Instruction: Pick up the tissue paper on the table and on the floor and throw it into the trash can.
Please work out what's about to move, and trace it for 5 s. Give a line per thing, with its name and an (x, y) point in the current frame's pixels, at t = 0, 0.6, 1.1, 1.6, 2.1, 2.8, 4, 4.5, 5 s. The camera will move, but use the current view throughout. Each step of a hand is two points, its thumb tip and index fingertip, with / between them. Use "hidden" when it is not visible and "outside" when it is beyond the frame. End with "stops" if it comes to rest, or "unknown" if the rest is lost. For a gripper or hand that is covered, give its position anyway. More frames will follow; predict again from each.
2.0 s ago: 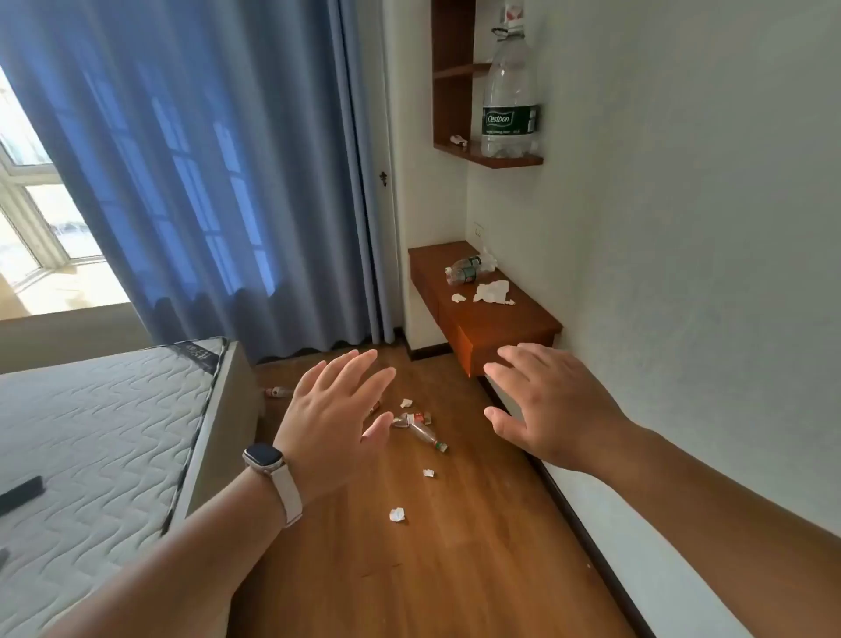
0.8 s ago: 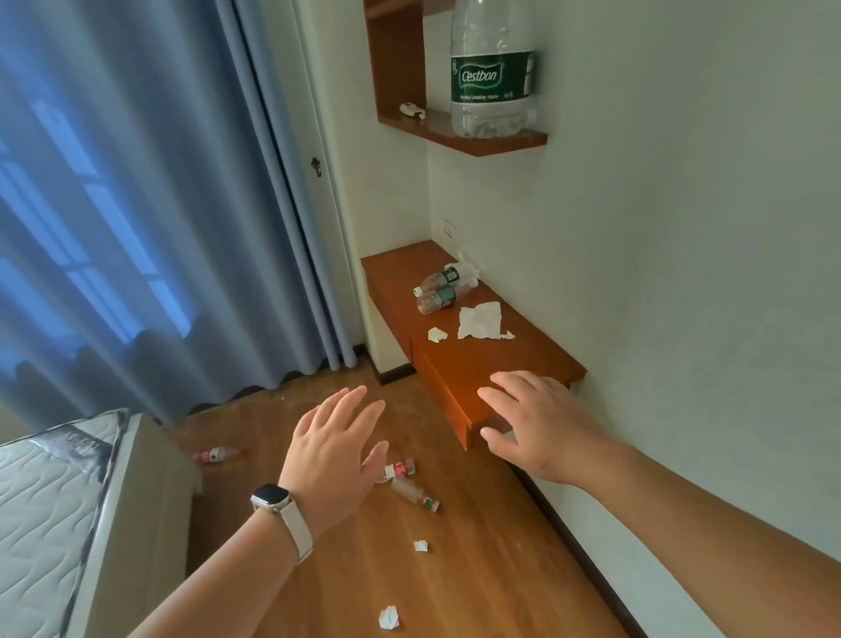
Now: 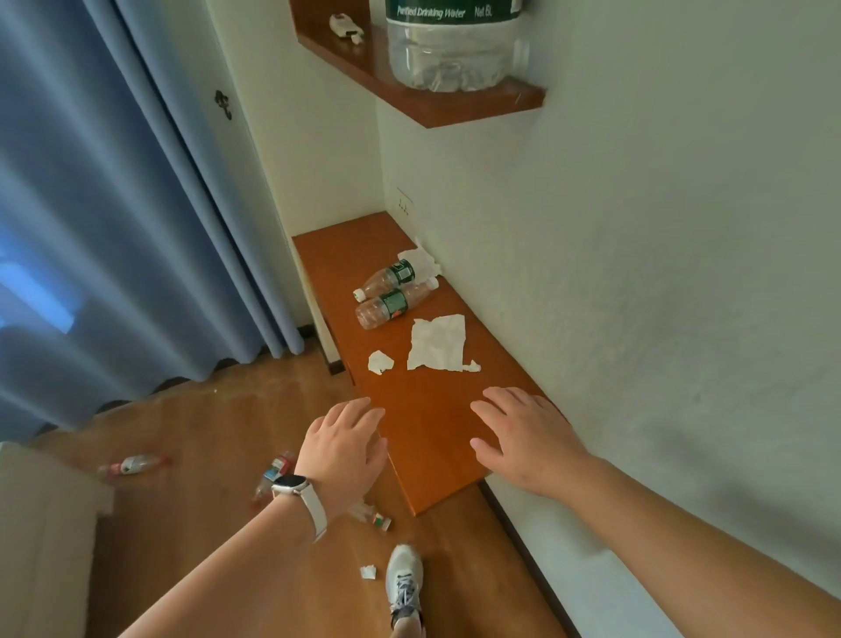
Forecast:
small crumpled white tissue: (380, 362) (380, 362) (385, 363) (386, 362) (385, 358) (454, 361) hidden hidden hidden
large flat white tissue: (438, 343) (438, 343) (434, 337) (431, 341) (433, 347) (500, 369) hidden hidden hidden
left hand: (384, 434)/(385, 406) (368, 365)/(368, 354) (381, 358)/(382, 345) (380, 353)/(384, 357) (382, 352)/(385, 355) (456, 357)/(458, 360) unknown
right hand: (470, 435)/(469, 399) (452, 363)/(455, 346) (431, 360)/(439, 343) (434, 347)/(438, 343) (443, 345)/(445, 342) (520, 375)/(518, 372) unknown

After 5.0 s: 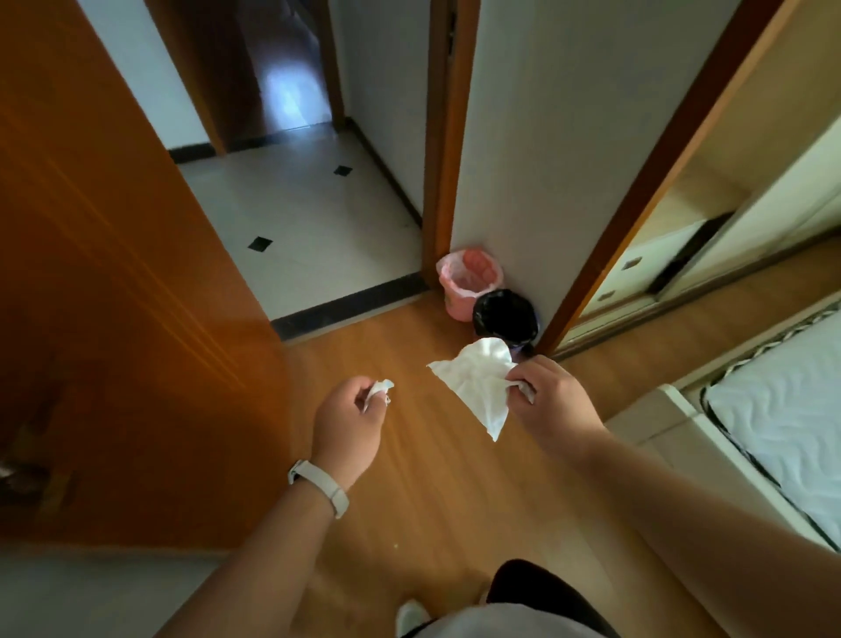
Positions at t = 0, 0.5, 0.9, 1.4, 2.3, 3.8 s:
small crumpled white tissue: (378, 391) (447, 290) (501, 223) (511, 206) (499, 286) hidden
large flat white tissue: (477, 379) (524, 307) (564, 250) (560, 237) (518, 302) hidden
left hand: (379, 391)/(380, 386) (447, 290)/(449, 288) (502, 222)/(503, 222) (511, 206)/(512, 208) (499, 287)/(495, 288) (544, 203)/(560, 200)
right hand: (511, 388)/(506, 381) (552, 313)/(545, 311) (585, 256)/(580, 257) (577, 244)/(572, 247) (527, 307)/(523, 311) (565, 205)/(580, 212)

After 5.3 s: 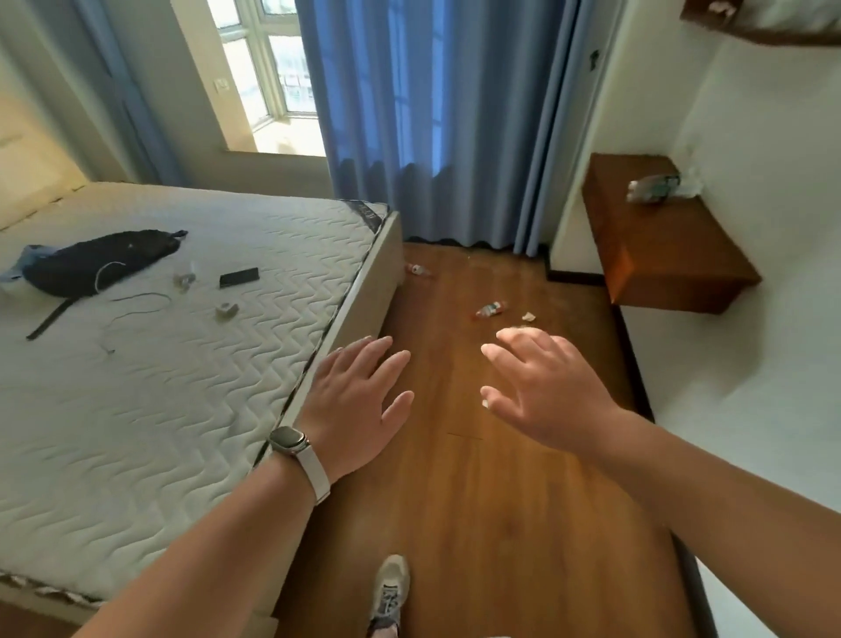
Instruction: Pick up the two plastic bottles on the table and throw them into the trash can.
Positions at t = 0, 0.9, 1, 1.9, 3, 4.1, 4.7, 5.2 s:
left hand: (406, 392)/(401, 357) (420, 234)/(426, 222) (433, 230)/(439, 218) (501, 157)/(504, 153) (535, 134)/(546, 128) (634, 143)/(643, 142) (664, 167)/(663, 174) (661, 176)/(666, 181)
right hand: (487, 391)/(493, 354) (482, 242)/(499, 236) (493, 239)/(510, 235) (549, 164)/(561, 164) (565, 132)/(582, 136) (645, 149)/(660, 157) (659, 177)/(668, 189) (654, 182)/(657, 193)

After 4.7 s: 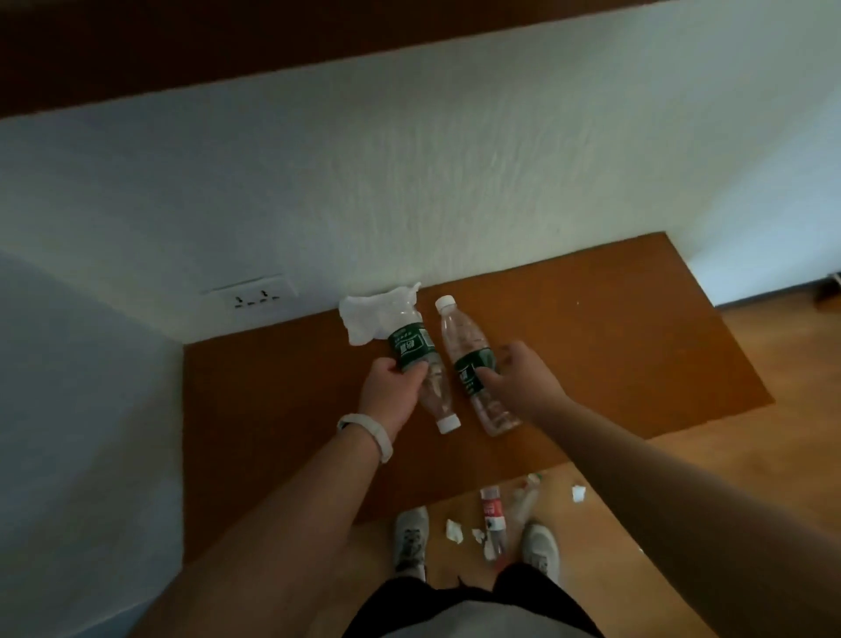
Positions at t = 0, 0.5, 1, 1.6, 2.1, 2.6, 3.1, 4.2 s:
clear plastic bottle with green label: (420, 360) (428, 360) (525, 369) outside outside outside outside outside
clear plastic bottle with green label: (476, 370) (478, 374) (626, 411) outside outside outside outside outside
left hand: (423, 362)/(405, 361) (439, 366)/(417, 354) (544, 389)/(528, 360) outside outside outside outside outside
right hand: (480, 372)/(498, 351) (461, 380)/(483, 371) (616, 410)/(644, 399) outside outside outside outside outside

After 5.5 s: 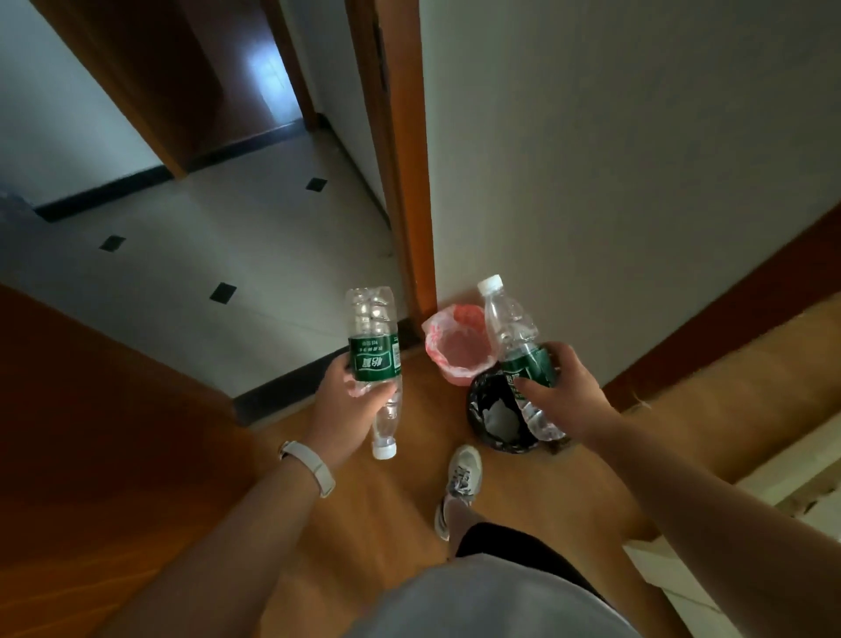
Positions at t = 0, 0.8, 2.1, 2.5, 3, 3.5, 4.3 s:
clear plastic bottle with green label: (376, 366) (431, 274) (461, 335) (458, 343) stops
clear plastic bottle with green label: (526, 366) (509, 309) (485, 354) (471, 360) stops
left hand: (396, 386)/(374, 357) (452, 258)/(440, 243) (459, 340)/(456, 327) (452, 328)/(457, 319) (460, 289)/(473, 280) (450, 241)/(469, 231) (599, 317)/(651, 302)
right hand: (517, 379)/(537, 348) (503, 271)/(525, 263) (464, 338)/(488, 336) (469, 344)/(478, 338) (478, 297)/(490, 296) (478, 254)/(503, 258) (669, 406)/(762, 414)

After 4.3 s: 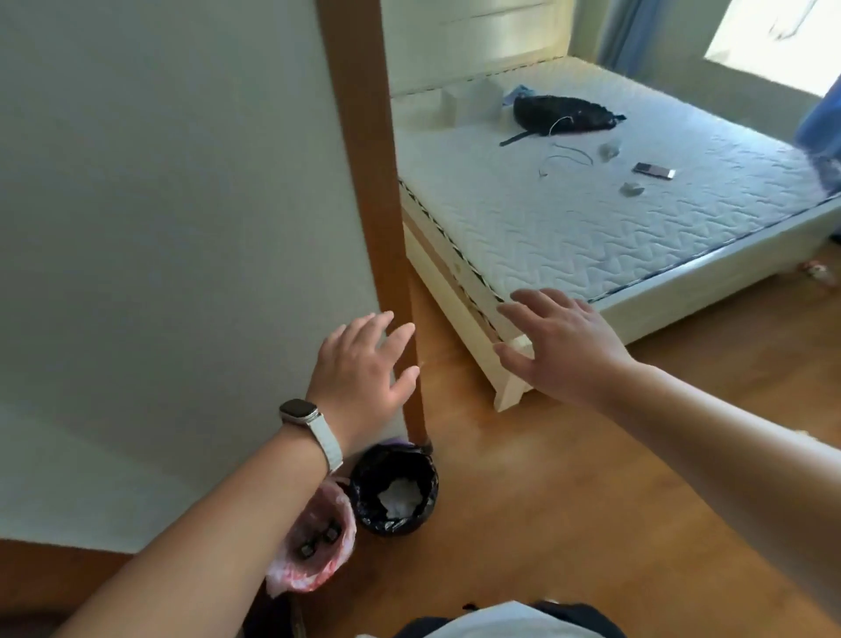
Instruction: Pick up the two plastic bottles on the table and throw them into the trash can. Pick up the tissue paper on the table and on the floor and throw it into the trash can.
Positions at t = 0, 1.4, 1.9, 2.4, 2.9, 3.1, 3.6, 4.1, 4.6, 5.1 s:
left hand: (410, 371)/(402, 334) (715, 206)/(723, 189) (765, 188)/(784, 171) (833, 184)/outside outside outside outside outside outside outside
right hand: (495, 343)/(496, 301) (826, 239)/outside outside outside outside outside outside outside outside outside

